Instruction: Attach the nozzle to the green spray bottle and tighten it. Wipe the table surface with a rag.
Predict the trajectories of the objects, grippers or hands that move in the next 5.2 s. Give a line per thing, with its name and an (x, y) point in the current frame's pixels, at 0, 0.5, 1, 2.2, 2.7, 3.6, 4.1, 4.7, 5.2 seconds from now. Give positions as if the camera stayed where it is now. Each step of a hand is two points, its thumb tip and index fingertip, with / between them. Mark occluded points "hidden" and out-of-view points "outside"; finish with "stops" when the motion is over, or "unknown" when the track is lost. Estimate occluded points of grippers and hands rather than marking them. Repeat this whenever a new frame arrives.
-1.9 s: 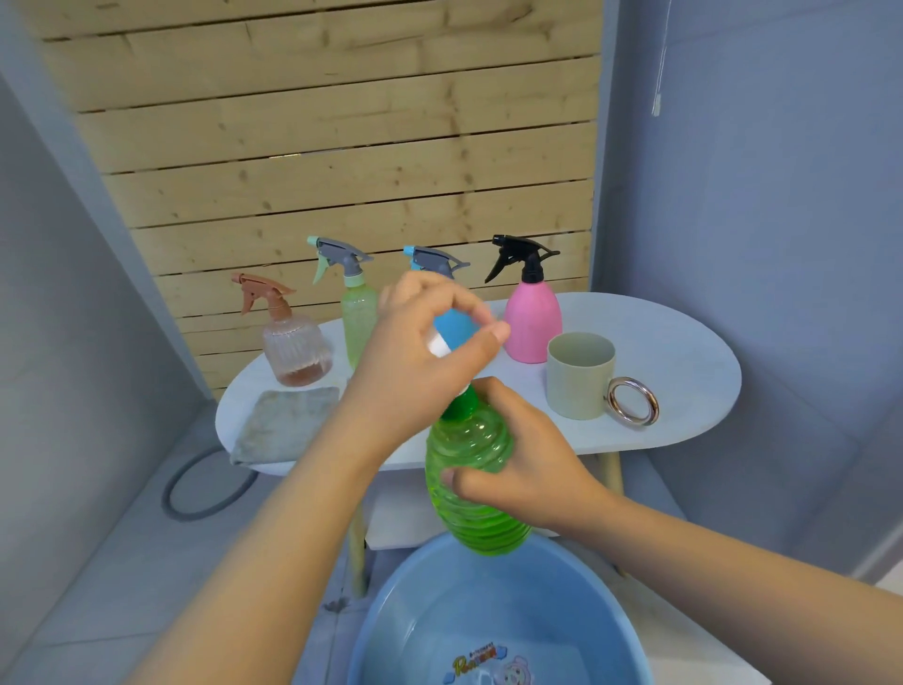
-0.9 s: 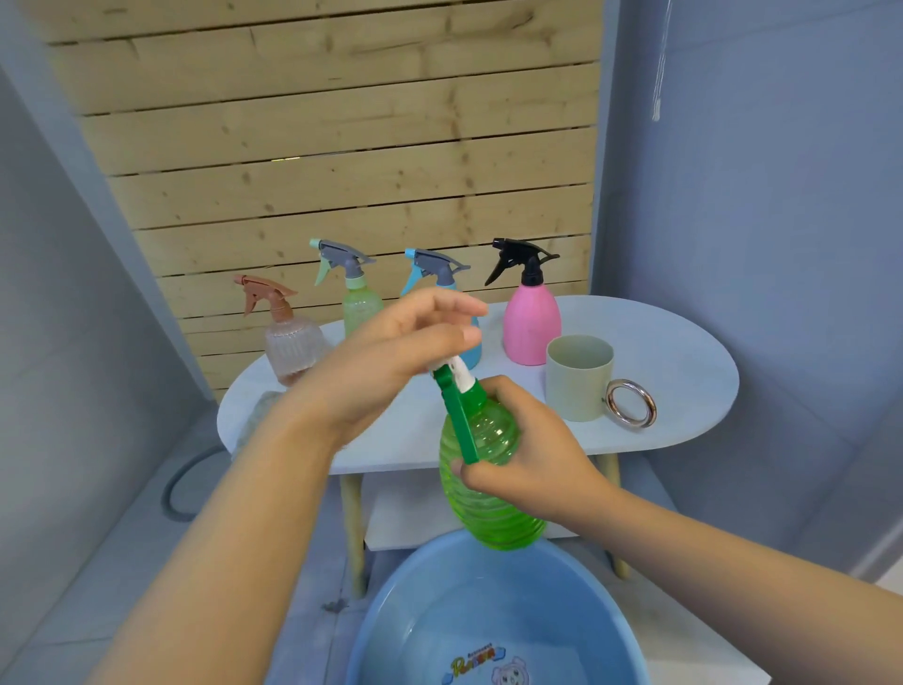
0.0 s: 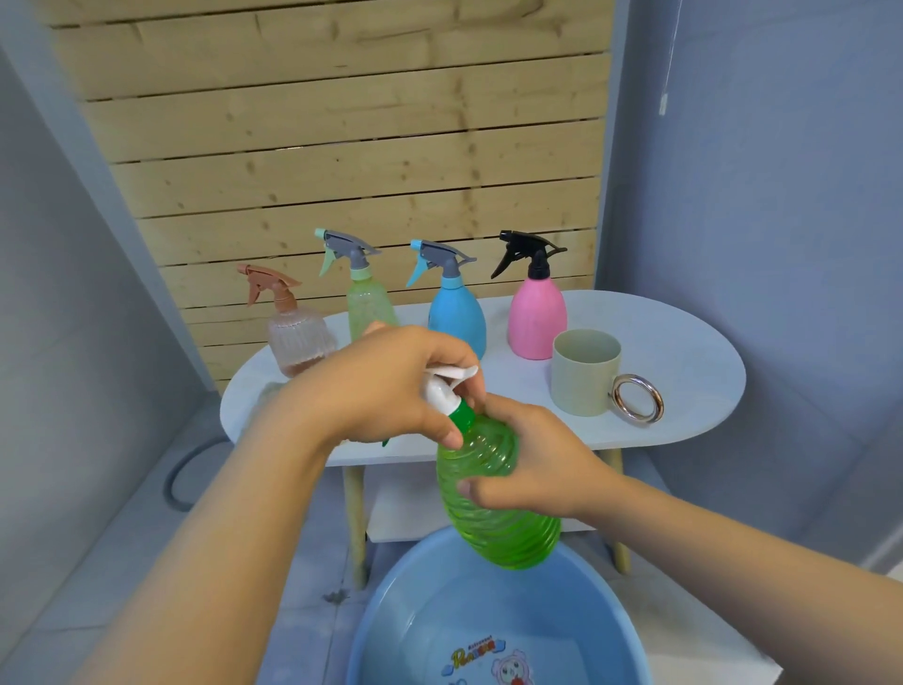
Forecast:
green ribbed spray bottle with white nozzle: (491, 477) (501, 400) (482, 411) (510, 313) (632, 280) (632, 303) stops
gray folded rag: (293, 414) (293, 414) (293, 414) (293, 414) (293, 414) (293, 414) (293, 414) (293, 414) (331, 422)
left hand: (471, 442)/(488, 396) (513, 479)/(481, 381) (509, 476)/(490, 380) (544, 321)/(501, 287) (644, 265)/(637, 259) (636, 295)/(626, 310) (578, 332)/(580, 311) (431, 408)/(421, 376) (377, 416)/(362, 420)
right hand: (457, 480)/(446, 429) (478, 388)/(488, 352) (486, 345)/(462, 339) (555, 296)/(528, 274) (657, 255)/(639, 237) (657, 303)/(664, 294) (632, 366)/(633, 359) (577, 374)/(573, 358) (462, 409)/(453, 391)

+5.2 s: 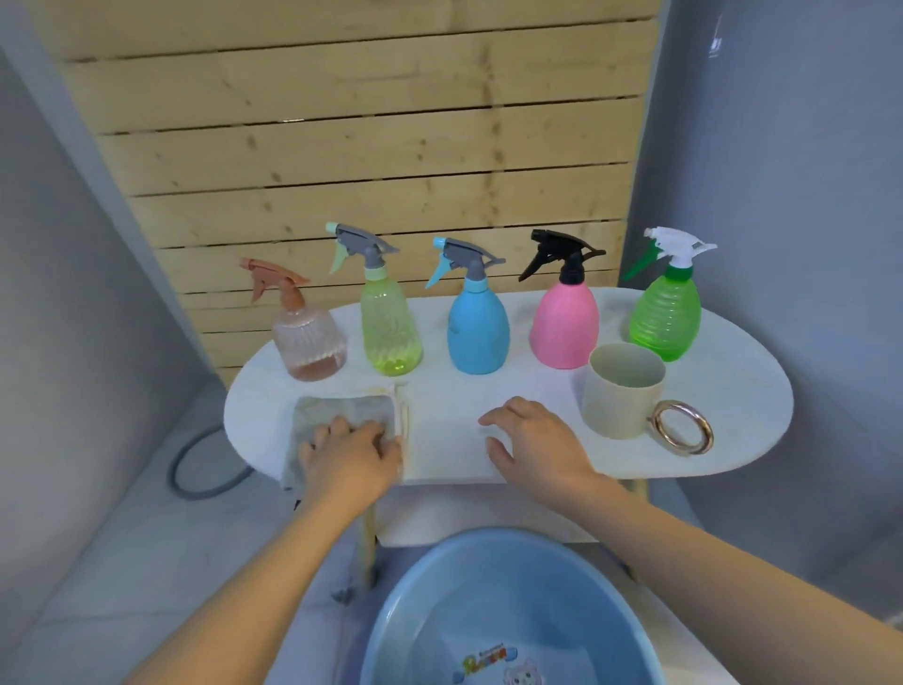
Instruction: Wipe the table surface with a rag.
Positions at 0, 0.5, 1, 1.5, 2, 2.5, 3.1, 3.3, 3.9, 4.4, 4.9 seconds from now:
gray folded rag: (343, 434) (296, 421) (336, 431) (453, 423) (409, 423) (492, 419) (583, 430) (535, 427) (696, 414) (507, 430) (603, 416)
pale green mug with metal ring handle: (621, 390) (621, 390) (621, 390) (621, 390) (621, 390) (622, 372) (674, 333) (698, 347) (789, 335) (722, 365) (740, 353)
left hand: (394, 434)/(376, 434) (331, 415)/(312, 378) (389, 439)/(372, 396) (507, 447)/(497, 396) (465, 425)/(451, 382) (558, 418)/(537, 371) (644, 444)/(634, 391) (594, 428)/(571, 379) (768, 426)/(760, 380) (572, 437)/(552, 385) (671, 426)/(667, 378)
right hand: (488, 433)/(477, 410) (358, 418)/(344, 394) (442, 422)/(428, 407) (541, 435)/(520, 422) (658, 428)/(672, 397) (674, 374)/(675, 392) (725, 339)/(725, 352) (748, 354)/(751, 368) (840, 342)/(839, 352) (777, 369)/(777, 380) (790, 361)/(790, 373)

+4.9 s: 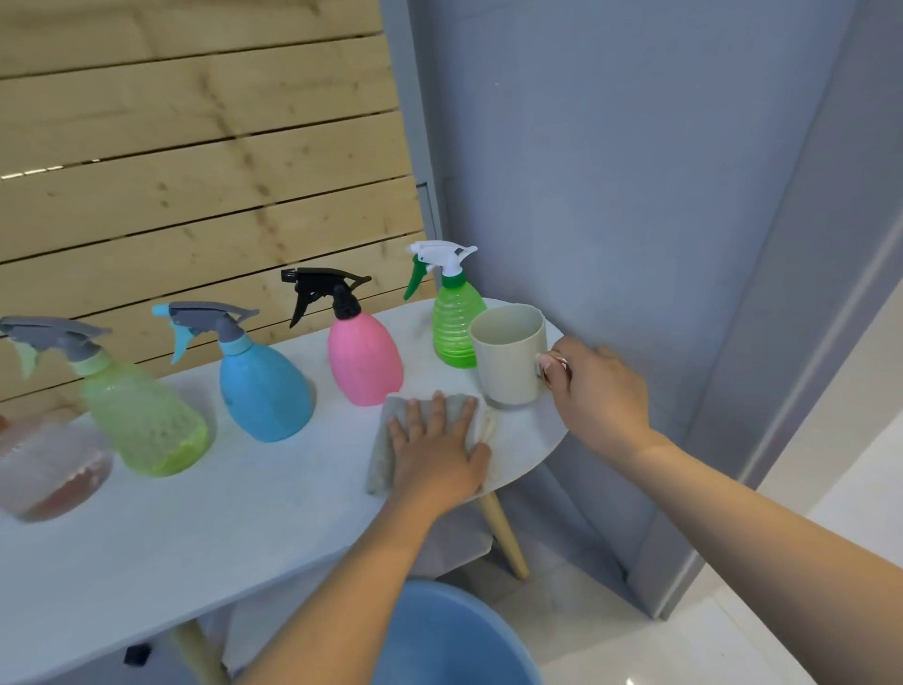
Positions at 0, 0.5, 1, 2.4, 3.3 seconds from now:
gray folded rag: (427, 442) (264, 509) (93, 573) (307, 489) (25, 595)
pale green mug with metal ring handle: (509, 353) (433, 405) (406, 416) stops
left hand: (478, 439)/(469, 389) (305, 511)/(308, 445) (157, 538)/(134, 497) (352, 468)/(333, 421) (85, 562)/(63, 513)
right hand: (548, 351)/(555, 361) (480, 394)/(486, 404) (453, 402)/(454, 412) (432, 395)/(415, 381) (174, 584)/(155, 539)

